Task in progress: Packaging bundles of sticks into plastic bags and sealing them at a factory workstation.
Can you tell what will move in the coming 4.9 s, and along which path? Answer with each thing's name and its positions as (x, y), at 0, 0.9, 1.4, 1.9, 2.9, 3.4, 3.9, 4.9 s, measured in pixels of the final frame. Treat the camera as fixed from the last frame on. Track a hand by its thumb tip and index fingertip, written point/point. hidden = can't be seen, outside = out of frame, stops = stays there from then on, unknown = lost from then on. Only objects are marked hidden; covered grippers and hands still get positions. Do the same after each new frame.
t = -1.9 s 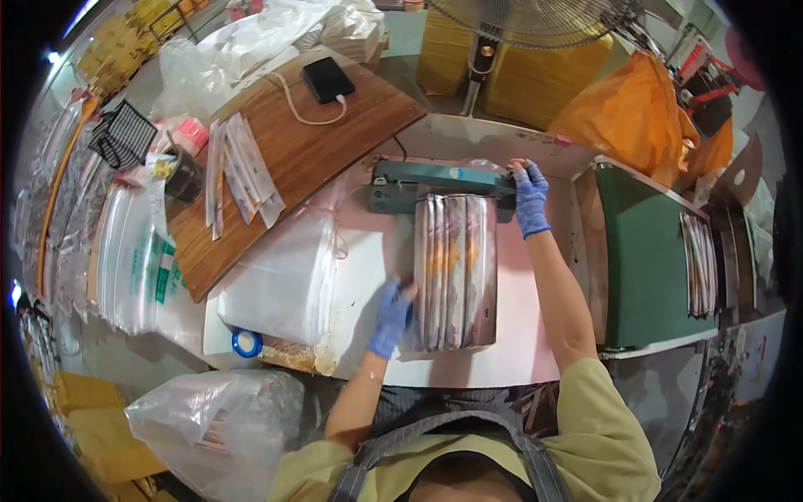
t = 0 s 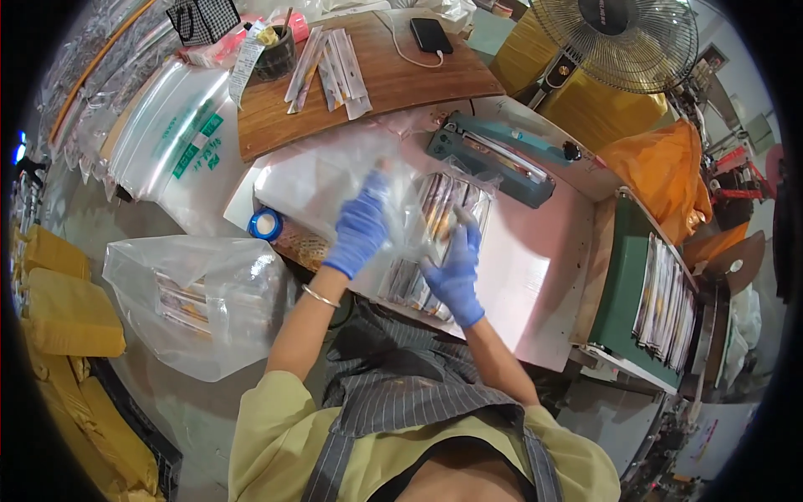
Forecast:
clear bag filled with wrapped sticks: (437, 245) (457, 239) stops
bundle of paper-wrapped sticks: (665, 304) (665, 304) (665, 304) (665, 304) (647, 296) (619, 268) (570, 273) (601, 321)
clear plastic bag: (358, 188) (582, 222) stops
left hand: (379, 204)/(379, 158) (486, 230)/(476, 193) (499, 209)/(499, 182) (507, 216)/(509, 198) (551, 273)/(554, 251) (574, 237)/(553, 221) (569, 250)/(542, 219) (549, 298)/(556, 272)
right hand: (428, 238)/(442, 220) (520, 338)/(538, 332) (525, 342)/(541, 335) (528, 347)/(545, 343) (679, 335)/(683, 338) (627, 267)/(640, 264) (564, 234)/(559, 241) (557, 290)/(584, 242)

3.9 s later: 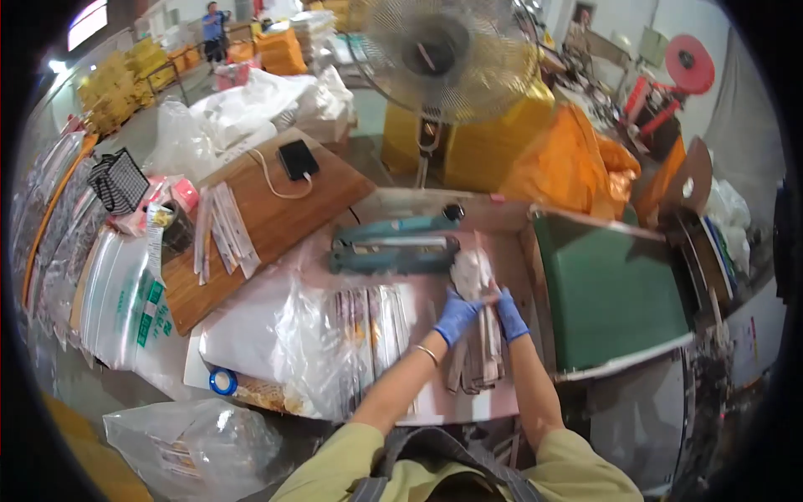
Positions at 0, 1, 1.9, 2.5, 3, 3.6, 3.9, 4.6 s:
bundle of paper-wrapped sticks: (476, 320) (441, 393) (366, 460) (433, 421) (450, 364) (434, 324) (413, 311) (371, 321)
clear plastic bag: (309, 345) (309, 345) (308, 364) (432, 397) (435, 321) (433, 318) (414, 311) (380, 319)
teal heat sealer with lever: (394, 246) (394, 246) (394, 246) (394, 246) (394, 246) (394, 246) (354, 246) (370, 258)
left hand: (472, 296)/(437, 282) (449, 363)/(452, 333) (331, 403)/(313, 387) (409, 456)/(416, 429) (381, 264)/(383, 255) (452, 329)/(438, 300) (397, 284)/(396, 283) (370, 287)/(368, 298)
right hand: (469, 280)/(471, 286) (442, 358)/(445, 304) (350, 393)/(349, 346) (455, 437)/(452, 429) (505, 296)/(506, 294) (427, 235)/(444, 239) (392, 196)/(402, 193) (429, 226)/(426, 233)

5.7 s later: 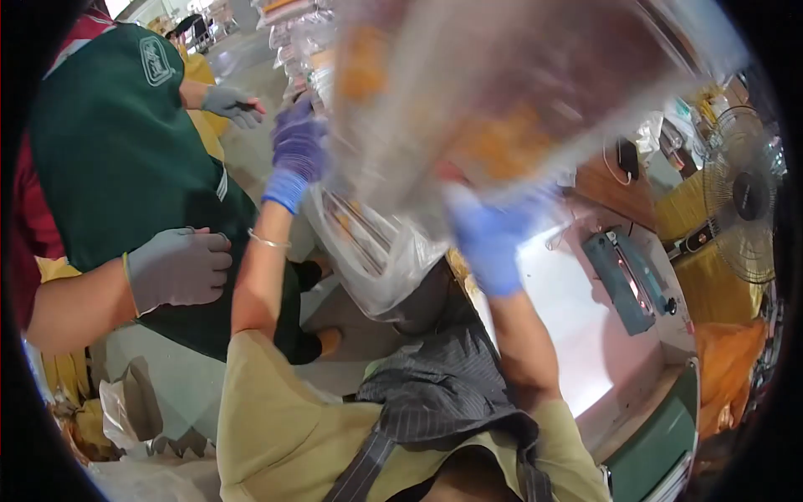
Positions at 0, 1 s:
clear bag filled with wrapped sticks: (370, 100) (339, 207)
bundle of paper-wrapped sticks: (527, 100) (354, 235)
clear plastic bag: (527, 100) (354, 235)
left hand: (325, 152)/(328, 135) (363, 253)/(394, 236)
right hand: (443, 184)/(506, 149) (371, 231)/(381, 198)

